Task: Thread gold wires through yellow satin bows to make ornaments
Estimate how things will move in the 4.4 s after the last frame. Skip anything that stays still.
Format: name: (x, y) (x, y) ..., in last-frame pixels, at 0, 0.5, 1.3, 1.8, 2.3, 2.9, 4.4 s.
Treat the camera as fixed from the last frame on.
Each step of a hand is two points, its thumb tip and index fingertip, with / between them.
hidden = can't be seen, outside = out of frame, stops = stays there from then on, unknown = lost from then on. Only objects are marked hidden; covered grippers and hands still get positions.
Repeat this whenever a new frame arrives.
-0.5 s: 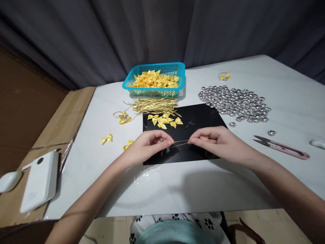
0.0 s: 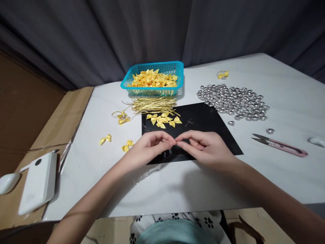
right hand: (179, 144)/(176, 143) (179, 141)/(178, 144) (179, 144)/(179, 150) (179, 146)/(179, 152) (181, 146)/(182, 152) (181, 147)/(181, 154) (186, 139)/(190, 145)

